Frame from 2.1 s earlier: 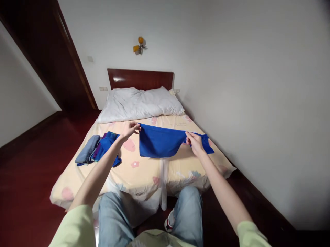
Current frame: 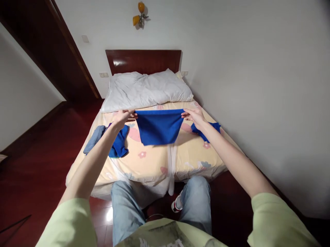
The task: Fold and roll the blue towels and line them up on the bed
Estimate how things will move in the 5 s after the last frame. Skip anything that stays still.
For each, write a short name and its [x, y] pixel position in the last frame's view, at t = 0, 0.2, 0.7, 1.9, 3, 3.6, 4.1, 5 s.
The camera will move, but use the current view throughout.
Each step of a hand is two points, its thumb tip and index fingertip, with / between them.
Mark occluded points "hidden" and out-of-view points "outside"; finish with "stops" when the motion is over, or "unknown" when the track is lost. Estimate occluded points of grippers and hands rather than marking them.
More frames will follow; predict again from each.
blue towel: [159, 127] [161, 117] [160, 148] [160, 150] [160, 150] [160, 150] [161, 147] [161, 147]
left hand: [136, 109]/[135, 113] [137, 114]/[137, 119] [146, 161]/[145, 166] [144, 164]/[144, 166] [148, 131]/[148, 133] [149, 131]/[148, 132] [157, 139]/[155, 134] [158, 145]/[157, 139]
right hand: [183, 109]/[184, 112] [185, 116]/[185, 120] [175, 161]/[178, 166] [173, 135]/[172, 134] [172, 133]/[172, 135] [173, 133]/[173, 134] [171, 133]/[170, 131] [165, 143]/[166, 138]

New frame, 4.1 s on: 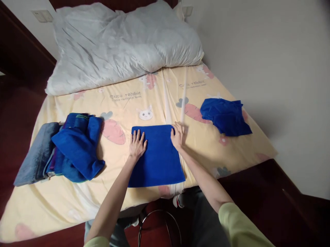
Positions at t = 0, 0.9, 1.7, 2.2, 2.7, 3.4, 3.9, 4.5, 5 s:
blue towel: [156, 155] [155, 154] [154, 155] [154, 157] [154, 160] [156, 167] [157, 164] [155, 159] [156, 159]
left hand: [147, 141]/[145, 132] [150, 152]/[148, 142] [143, 181]/[141, 166] [143, 183]/[141, 168] [129, 192]/[136, 181] [129, 200]/[136, 190] [131, 191]/[135, 186] [132, 187]/[132, 186] [130, 185]/[132, 182]
right hand: [170, 130]/[169, 125] [161, 148]/[163, 138] [172, 173]/[174, 159] [172, 174]/[174, 160] [182, 188]/[173, 181] [190, 188]/[180, 181] [189, 183]/[181, 177] [185, 176]/[184, 175] [185, 172]/[184, 170]

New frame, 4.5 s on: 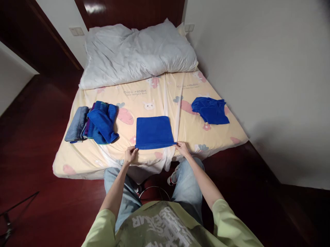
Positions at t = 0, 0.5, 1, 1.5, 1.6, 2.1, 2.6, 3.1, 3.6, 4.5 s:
blue towel: [154, 132] [154, 133] [154, 133] [154, 132] [153, 132] [154, 132] [154, 134] [155, 140] [155, 137] [154, 137]
left hand: [137, 148]/[137, 149] [136, 147]/[137, 147] [137, 146]/[135, 146] [147, 151]/[148, 142] [150, 151]/[151, 142] [141, 149]/[143, 141] [137, 152]/[143, 145] [136, 156]/[140, 149] [137, 150]/[136, 150] [136, 146]/[136, 149]
right hand: [173, 144]/[173, 146] [173, 141]/[174, 143] [173, 142]/[174, 143] [170, 145]/[169, 137] [166, 148]/[163, 140] [170, 146]/[167, 139] [173, 149]/[167, 143] [175, 153]/[169, 147] [174, 147]/[173, 147] [174, 145]/[175, 148]

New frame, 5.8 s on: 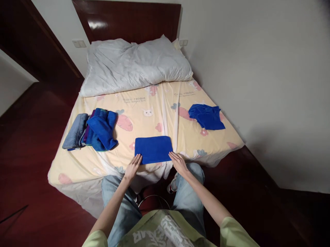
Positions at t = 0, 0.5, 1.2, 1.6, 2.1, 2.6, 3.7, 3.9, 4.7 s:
left hand: [135, 165]/[143, 155] [134, 160]/[137, 156] [135, 154]/[135, 159] [136, 155]/[135, 160] [137, 160]/[142, 153] [138, 159]/[141, 150] [135, 154]/[135, 152] stops
right hand: [174, 160]/[167, 154] [174, 156]/[170, 151] [173, 150]/[175, 155] [172, 150]/[174, 155] [173, 153]/[171, 146] [172, 155]/[168, 148] [172, 150]/[172, 152] stops

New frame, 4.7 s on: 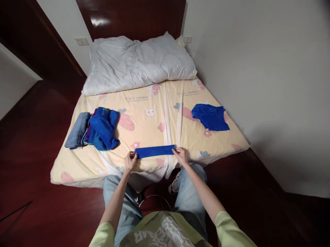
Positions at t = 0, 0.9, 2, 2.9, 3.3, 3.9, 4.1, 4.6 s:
blue towel: [155, 151] [156, 150] [155, 148] [118, 130] [117, 131] [111, 129] stops
left hand: [137, 153]/[135, 154] [142, 159]/[143, 152] [150, 151]/[152, 144] [120, 139]/[118, 137] [119, 139]/[117, 138] [115, 144]/[96, 139] [113, 174]/[107, 169] [118, 182]/[109, 179]
right hand: [172, 149]/[174, 150] [170, 149]/[175, 154] [166, 143]/[168, 143] [108, 127]/[109, 123] [106, 128]/[107, 123] [115, 133]/[118, 115] [136, 138]/[142, 125] [180, 166]/[181, 165]

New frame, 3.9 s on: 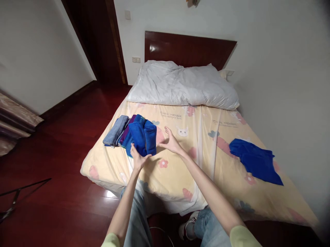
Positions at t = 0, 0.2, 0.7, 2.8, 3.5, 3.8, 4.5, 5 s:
blue towel: [256, 161] [256, 161] [256, 161] hidden [277, 173] [238, 197] [186, 214] [208, 234]
left hand: [150, 154]/[135, 144] [141, 187]/[137, 178] [141, 198]/[133, 189] [140, 198]/[132, 188] [169, 246]/[172, 233] outside outside/[160, 231] outside
right hand: [158, 146]/[164, 128] [175, 157]/[182, 144] [220, 211]/[218, 209] unknown

